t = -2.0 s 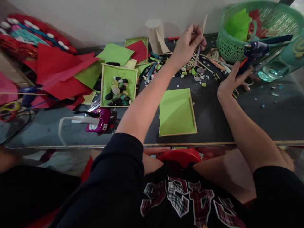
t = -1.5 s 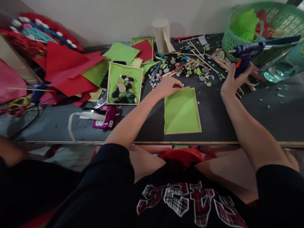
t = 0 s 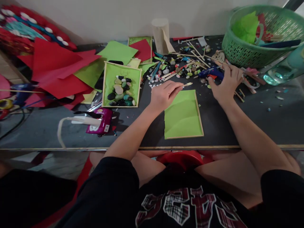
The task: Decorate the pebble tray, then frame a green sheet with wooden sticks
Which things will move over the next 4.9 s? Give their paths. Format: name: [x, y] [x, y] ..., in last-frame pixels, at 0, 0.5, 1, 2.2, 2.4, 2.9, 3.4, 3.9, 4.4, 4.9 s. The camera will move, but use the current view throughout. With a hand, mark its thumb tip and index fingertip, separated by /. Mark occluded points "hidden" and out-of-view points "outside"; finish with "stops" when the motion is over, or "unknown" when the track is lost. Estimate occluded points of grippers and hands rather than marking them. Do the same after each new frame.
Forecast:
thin wooden stick: [182, 86] [188, 88] [184, 85] [183, 92] stops
left hand: [182, 88]/[183, 87] [188, 90]/[189, 89] [186, 85]/[189, 77] [178, 89]/[177, 93] [177, 89]/[178, 94] [177, 90]/[178, 91] [178, 91]/[180, 91] [178, 91]/[180, 88] [176, 90]/[175, 96] [173, 90]/[175, 93]
right hand: [208, 78]/[218, 68] [190, 90]/[187, 86] [189, 91]/[182, 89] [188, 94]/[187, 96] [188, 94]/[187, 98] [189, 95]/[189, 99] [190, 94]/[189, 97] [190, 94]/[187, 94] [188, 95]/[188, 99] [188, 96]/[186, 97]

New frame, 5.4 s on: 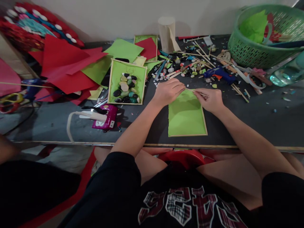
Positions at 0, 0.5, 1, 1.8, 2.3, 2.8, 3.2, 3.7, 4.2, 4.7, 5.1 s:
thin wooden stick: [187, 89] [187, 88] [187, 87] [187, 88] [187, 87] [188, 85] [193, 85] stops
left hand: [184, 89]/[185, 88] [184, 88]/[184, 88] [185, 87]/[185, 85] [182, 84]/[183, 86] [182, 85]/[184, 84] [180, 84]/[181, 80] [172, 77]/[170, 77] [182, 81]/[183, 79] [183, 82]/[185, 79] [184, 85]/[185, 82] [185, 86]/[186, 84]
right hand: [194, 93]/[191, 92] [195, 92]/[191, 91] [195, 92]/[191, 90] [195, 92]/[192, 91] [194, 88]/[190, 95] [196, 86]/[193, 96] [198, 85]/[194, 93] [196, 88]/[191, 92] [197, 89]/[193, 95] [196, 90]/[191, 94] [196, 91]/[193, 88]

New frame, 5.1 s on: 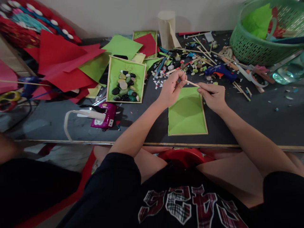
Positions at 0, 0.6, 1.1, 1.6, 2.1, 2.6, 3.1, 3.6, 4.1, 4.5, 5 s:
thin wooden stick: [194, 84] [199, 81] [190, 81] [186, 80] [185, 82] [190, 87] [190, 89] [194, 93] stops
left hand: [185, 84]/[186, 82] [187, 80]/[186, 80] [190, 82]/[192, 82] [182, 75]/[185, 75] [191, 85]/[192, 84] [194, 90]/[196, 90] [194, 91]/[196, 92] [193, 93]/[196, 90] [192, 92]/[195, 87] [192, 93]/[195, 89] [193, 93]/[195, 90]
right hand: [197, 89]/[193, 86] [203, 83]/[198, 92] [196, 90]/[192, 98] [194, 91]/[191, 95] [194, 88]/[191, 92] [195, 91]/[199, 89] [194, 91]/[198, 89] [198, 91]/[199, 92] [196, 91]/[201, 90] [197, 90]/[201, 90] [198, 91]/[198, 91]

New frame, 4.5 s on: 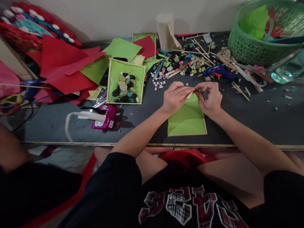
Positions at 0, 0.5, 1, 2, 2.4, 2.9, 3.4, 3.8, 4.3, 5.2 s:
thin wooden stick: [192, 92] [193, 92] [194, 90] [204, 81] [202, 78] [203, 76] [204, 77] [203, 80] [203, 81] [205, 80]
left hand: [191, 94]/[194, 89] [192, 94]/[194, 91] [194, 91]/[195, 90] [196, 91]/[193, 94] [190, 89]/[188, 88] [197, 89]/[193, 91] [197, 91]/[194, 90] [196, 95]/[196, 92] [198, 96]/[196, 95] [198, 94]/[197, 97]
right hand: [196, 91]/[200, 91] [197, 92]/[197, 92] [195, 90]/[197, 92] [195, 89]/[199, 85] [200, 84]/[204, 84] [195, 87]/[193, 88] [195, 86]/[194, 87] [195, 90]/[196, 92] [193, 93]/[195, 95] [195, 94]/[197, 95]

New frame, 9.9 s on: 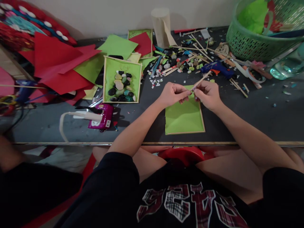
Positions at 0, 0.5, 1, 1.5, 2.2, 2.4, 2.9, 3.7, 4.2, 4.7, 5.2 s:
thin wooden stick: [201, 81] [199, 78] [200, 80] [199, 77] [194, 77] [186, 65] [190, 70] [189, 82] [187, 78] [190, 75] [185, 82]
left hand: [195, 94]/[190, 98] [194, 92]/[189, 95] [189, 91]/[185, 95] [190, 89]/[188, 93] [183, 85]/[180, 86] [180, 79]/[181, 82] [183, 79]/[183, 82] [187, 84]/[182, 89] [179, 74]/[180, 85] [173, 73]/[170, 65] [175, 78]/[175, 74]
right hand: [190, 90]/[193, 92] [190, 87]/[192, 90] [187, 88]/[191, 90] [190, 86]/[191, 90] [188, 91]/[193, 93] [195, 82]/[200, 89] [201, 78]/[205, 78] [197, 80]/[195, 70] [196, 80]/[194, 83] [199, 78]/[196, 83] [192, 86]/[191, 90]

